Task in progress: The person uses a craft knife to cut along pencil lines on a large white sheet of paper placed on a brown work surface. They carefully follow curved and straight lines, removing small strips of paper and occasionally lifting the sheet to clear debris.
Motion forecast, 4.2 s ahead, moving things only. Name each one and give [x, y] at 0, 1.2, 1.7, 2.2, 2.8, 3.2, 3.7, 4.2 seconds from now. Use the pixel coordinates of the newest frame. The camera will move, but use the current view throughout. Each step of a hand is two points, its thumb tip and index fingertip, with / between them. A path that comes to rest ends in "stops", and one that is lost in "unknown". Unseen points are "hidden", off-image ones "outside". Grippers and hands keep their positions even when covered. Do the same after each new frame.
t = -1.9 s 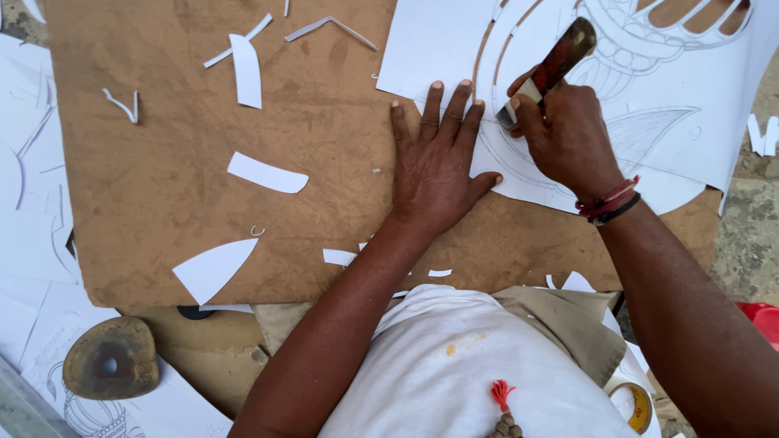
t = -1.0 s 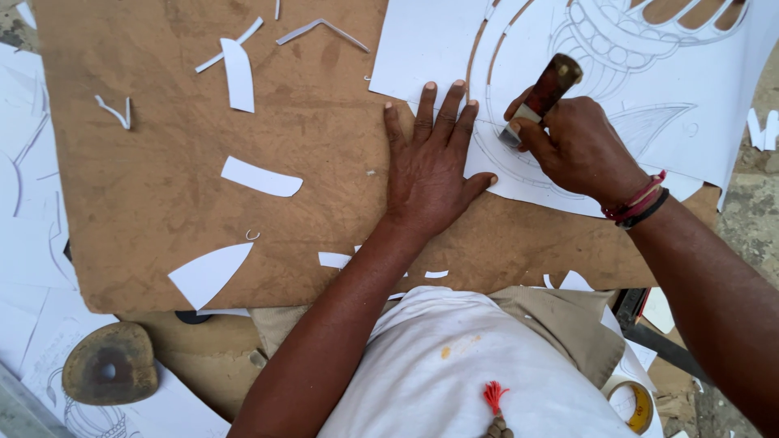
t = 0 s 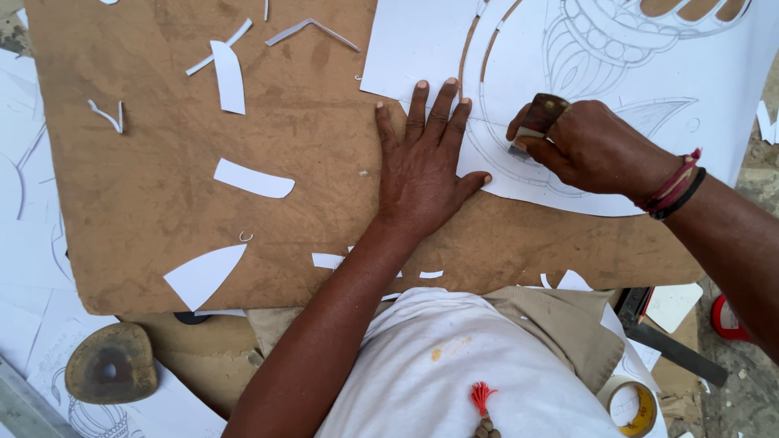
craft knife with reddish-brown handle: [537, 123] [552, 69] [529, 67] [530, 113] [551, 137] [579, 114] [634, 132] [624, 123]
thin curved paper strip: hidden hidden hidden hidden [495, 132] [505, 105] hidden hidden
left hand: [488, 183]/[462, 101] [487, 187]/[463, 106] [487, 186]/[464, 105] [486, 184]/[463, 104] [487, 194]/[465, 114] [485, 145]/[486, 102] [494, 105]/[504, 100] [357, 101]/[359, 88]
right hand: [532, 148]/[564, 163] [511, 83]/[504, 85] [504, 97]/[517, 120] [518, 142]/[545, 157] [517, 142]/[516, 138] [539, 114]/[530, 110] [595, 122]/[582, 118] [581, 120]/[572, 117]

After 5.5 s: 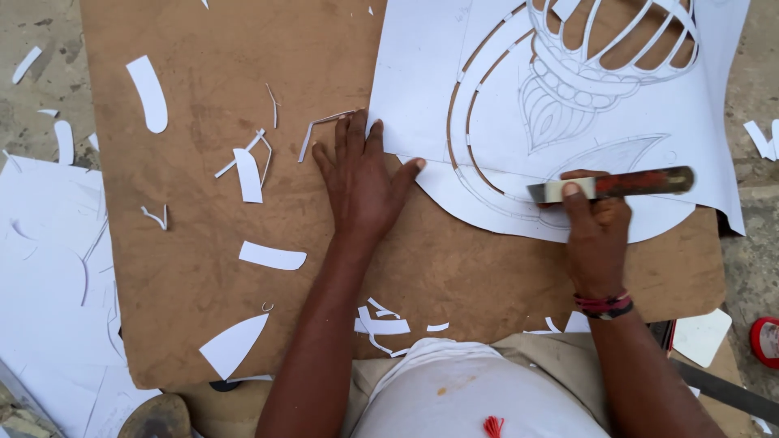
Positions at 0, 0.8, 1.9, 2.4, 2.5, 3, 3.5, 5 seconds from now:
craft knife with reddish-brown handle: [610, 186] [576, 200] [605, 204] [580, 205] [579, 204] [560, 191] [567, 196] [485, 143]
large white sheet with pencil design and cutouts: [554, 107] [533, 105] stops
thin V-shaped paper strip: [312, 123] [296, 116] stops
left hand: [418, 166]/[372, 124] [479, 225]/[455, 168] [477, 222]/[451, 162] [476, 226]/[450, 167] [477, 226]/[450, 166] [479, 224]/[452, 166] [480, 219]/[452, 161] [449, 205]/[414, 143]
right hand: [568, 184]/[563, 179] [536, 202]/[532, 198] [554, 202]/[549, 201] [537, 205]/[532, 205] [536, 204]/[533, 202] [528, 200]/[530, 203] [532, 204]/[533, 203] [462, 161]/[451, 158]

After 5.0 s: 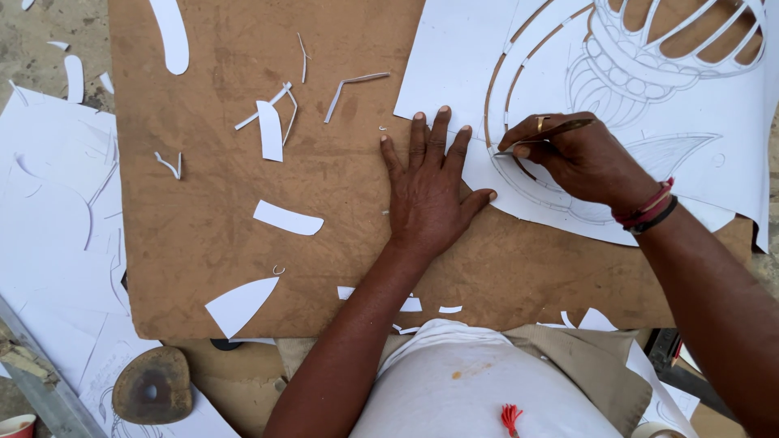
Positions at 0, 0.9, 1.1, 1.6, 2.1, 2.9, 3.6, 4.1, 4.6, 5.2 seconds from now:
craft knife with reddish-brown handle: [545, 134] [496, 138] [500, 137] [582, 101] [566, 120] [538, 111] [549, 124] [562, 137] [570, 150] [579, 162]
right hand: [518, 150]/[506, 146] [502, 150]/[487, 151] [503, 152]/[487, 151] [532, 129]/[524, 126] [525, 134]/[519, 134] [514, 134]/[514, 138] [523, 148]/[525, 155] [542, 163]/[563, 181] [552, 178]/[576, 192] [563, 184]/[583, 195]

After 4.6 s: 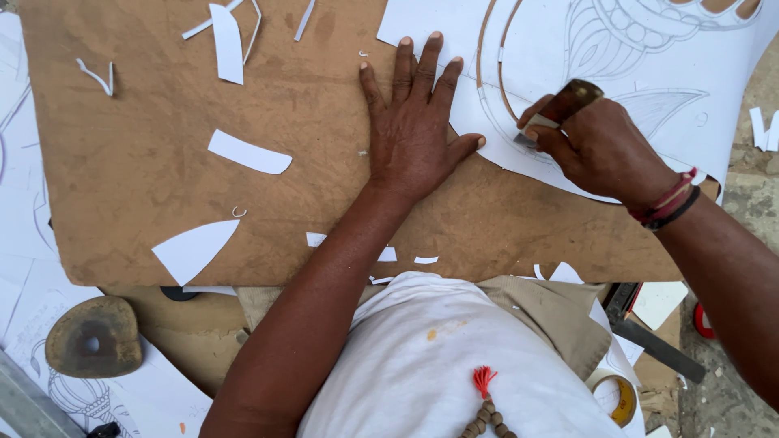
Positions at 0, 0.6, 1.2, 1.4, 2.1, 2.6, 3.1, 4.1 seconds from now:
craft knife with reddish-brown handle: [557, 111] [564, 124] [611, 81] [570, 68] [536, 52] [536, 68] [541, 87] [552, 130]
right hand: [536, 138]/[556, 155] [545, 146]/[561, 158] [548, 104]/[540, 103] [518, 81]/[511, 82] [506, 75]/[504, 81] [506, 94]/[509, 104] [514, 113]/[521, 124] [536, 150]/[558, 164]

